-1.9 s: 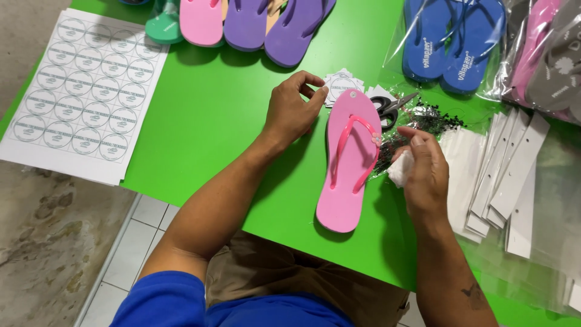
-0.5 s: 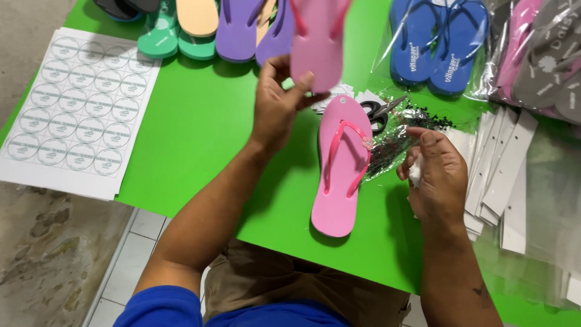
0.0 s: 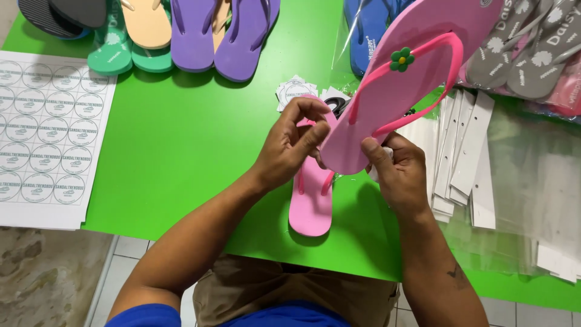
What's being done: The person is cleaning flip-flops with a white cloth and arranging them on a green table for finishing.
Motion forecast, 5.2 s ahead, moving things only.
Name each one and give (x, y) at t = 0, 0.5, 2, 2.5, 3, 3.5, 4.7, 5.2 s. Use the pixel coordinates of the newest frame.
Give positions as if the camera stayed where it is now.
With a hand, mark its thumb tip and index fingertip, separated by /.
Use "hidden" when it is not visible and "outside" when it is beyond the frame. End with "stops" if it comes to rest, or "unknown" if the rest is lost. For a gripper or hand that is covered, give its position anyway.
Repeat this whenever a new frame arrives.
pink flip-flop with green flower: (407, 77) (353, 101) (355, 105) (341, 102) (342, 81) (344, 77) (325, 75) (330, 87)
crumpled white cloth: (385, 156) (366, 168) (425, 68) (383, 104) (378, 101) (423, 59) (341, 105) (379, 85)
left hand: (324, 123)/(326, 106) (352, 68)/(357, 73) (367, 75)/(366, 63) (349, 64)/(349, 63) (328, 33)/(332, 42) (320, 22)/(355, 16) (299, 30)/(323, 41) (292, 20)/(330, 12)
right hand: (369, 142)/(367, 156) (341, 164)/(354, 178) (414, 65)/(415, 63) (389, 101)/(373, 95) (382, 103)/(371, 95) (421, 63)/(422, 45) (342, 112)/(335, 102) (375, 88)/(376, 74)

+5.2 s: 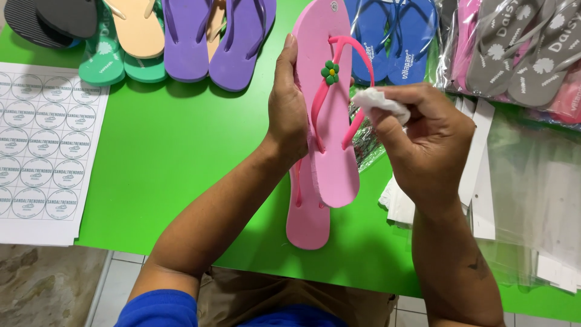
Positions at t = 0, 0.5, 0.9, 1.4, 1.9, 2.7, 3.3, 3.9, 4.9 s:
pink flip-flop with green flower: (329, 104) (333, 104) (362, 144) (353, 168) (360, 154) (362, 137) (364, 131) (358, 135) (358, 146)
crumpled white cloth: (379, 104) (391, 124) (495, 71) (401, 108) (476, 82) (494, 70) (500, 71) (426, 96) (478, 69)
left hand: (290, 38)/(329, 25) (303, 33)/(341, 36) (393, 134)/(397, 92) (370, 154)/(391, 110) (374, 143)/(388, 99) (369, 135)/(381, 83) (381, 92)/(393, 84) (347, 51)/(385, 72) (359, 79)/(391, 86)
right hand: (375, 107)/(377, 93) (376, 132)/(379, 114) (479, 63)/(493, 63) (381, 112)/(399, 101) (450, 77)/(484, 81) (470, 55)/(505, 70) (474, 60)/(505, 54) (403, 99)/(424, 85) (457, 63)/(483, 63)

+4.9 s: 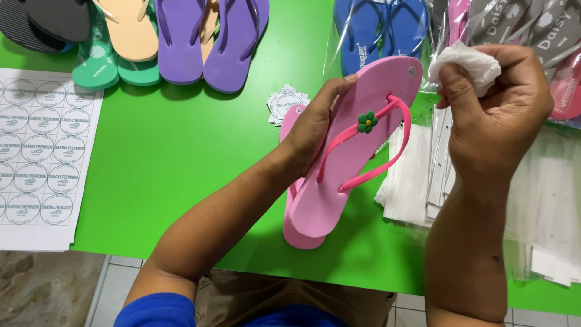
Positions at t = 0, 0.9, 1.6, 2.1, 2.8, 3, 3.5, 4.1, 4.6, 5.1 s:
pink flip-flop with green flower: (352, 145) (353, 155) (354, 156) (352, 148) (354, 156) (352, 156) (351, 149) (343, 126) (334, 115) (313, 123)
crumpled white cloth: (468, 67) (465, 75) (468, 75) (479, 71) (480, 65) (471, 70) (484, 55) (391, 94) (417, 88) (349, 117)
left hand: (351, 78)/(384, 85) (363, 87)/(388, 106) (364, 87)/(389, 104) (357, 80)/(382, 90) (361, 87)/(386, 100) (362, 88)/(390, 98) (357, 81)/(380, 96) (324, 55)/(357, 64) (308, 53)/(349, 55) (279, 92)/(314, 87)
right hand: (447, 61)/(472, 61) (424, 84)/(457, 61) (424, 83)/(461, 59) (446, 60)/(468, 56) (434, 61)/(477, 52) (420, 56)/(470, 53) (457, 53)/(498, 33) (391, 93)/(397, 83) (410, 90)/(417, 84) (343, 120)/(343, 101)

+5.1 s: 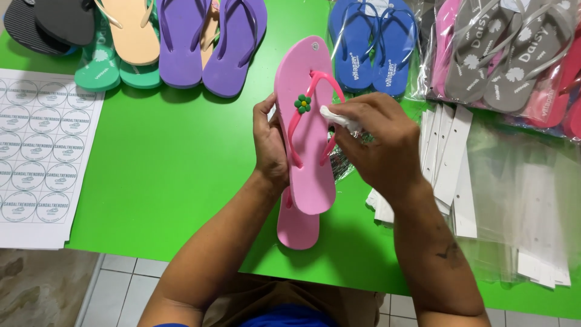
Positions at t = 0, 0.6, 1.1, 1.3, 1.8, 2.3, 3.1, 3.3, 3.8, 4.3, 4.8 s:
pink flip-flop with green flower: (307, 125) (282, 112) (270, 109) (266, 108) (294, 120) (306, 136) (233, 96) (235, 98) (255, 94) (291, 95) (348, 112)
crumpled white cloth: (340, 119) (287, 149) (290, 165) (281, 168) (390, 109) (370, 93) (319, 143) (310, 161) (346, 117) (391, 99) (468, 68)
left hand: (275, 96)/(308, 91) (245, 77)/(291, 82) (229, 76)/(274, 68) (225, 76)/(273, 70) (281, 95)/(320, 112) (297, 107)/(306, 113) (196, 89)/(209, 84) (193, 95)/(211, 86) (224, 85)/(228, 73) (183, 83)/(222, 56) (283, 91)/(298, 79)
right hand: (335, 122)/(334, 104) (292, 151)/(284, 148) (294, 168)/(282, 157) (283, 174)/(278, 165) (386, 108)/(382, 104) (358, 91)/(364, 86) (317, 151)/(310, 143) (297, 178)/(309, 161) (328, 126)/(335, 118) (367, 107)/(384, 102) (457, 60)/(460, 64)

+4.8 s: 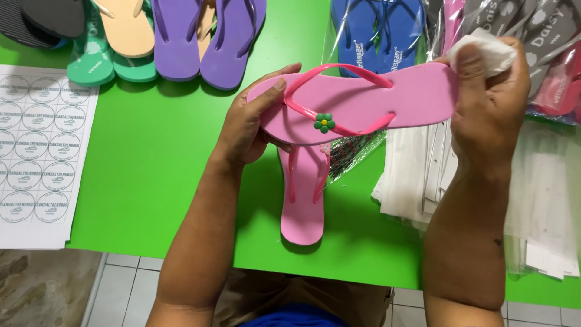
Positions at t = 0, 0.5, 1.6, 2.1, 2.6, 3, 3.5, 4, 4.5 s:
pink flip-flop with green flower: (354, 103) (354, 72) (358, 61) (358, 107) (327, 112) (292, 116) (272, 161) (251, 174) (251, 174)
crumpled white cloth: (484, 53) (466, 56) (413, 86) (481, 57) (474, 84) (459, 91) (367, 135) (362, 131) (360, 126)
left hand: (285, 82)/(300, 69) (273, 83)/(288, 72) (294, 86)/(296, 63) (281, 78)/(285, 74) (240, 82)/(255, 75) (223, 70)/(233, 77) (261, 85)/(251, 117) (249, 91)/(245, 118) (256, 113)/(251, 106)
right hand: (472, 44)/(475, 49) (453, 45)/(473, 51) (393, 86)/(416, 82) (478, 47)/(491, 53) (471, 81)/(483, 80) (458, 91)/(464, 92) (361, 135)/(365, 134) (365, 128)/(369, 121) (333, 153)/(355, 125)

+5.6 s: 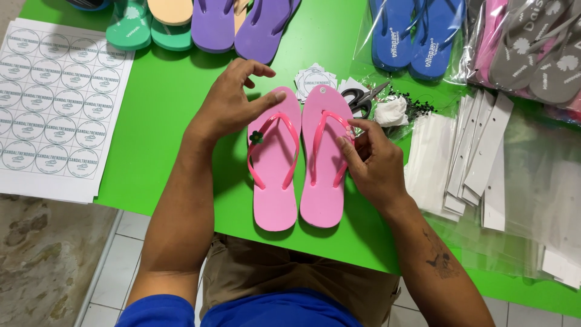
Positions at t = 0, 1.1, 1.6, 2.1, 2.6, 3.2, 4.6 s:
left hand: (284, 96)/(273, 79) (279, 170)/(289, 93) (280, 169)/(284, 97) (283, 177)/(283, 98) (283, 176)/(284, 96) (300, 111)/(299, 73) (389, 191)/(381, 148)
right hand: (340, 142)/(348, 123) (332, 137)/(330, 109) (319, 144)/(328, 110) (307, 160)/(324, 104) (324, 148)/(332, 104) (361, 125)/(358, 129) (451, 106)/(455, 107)

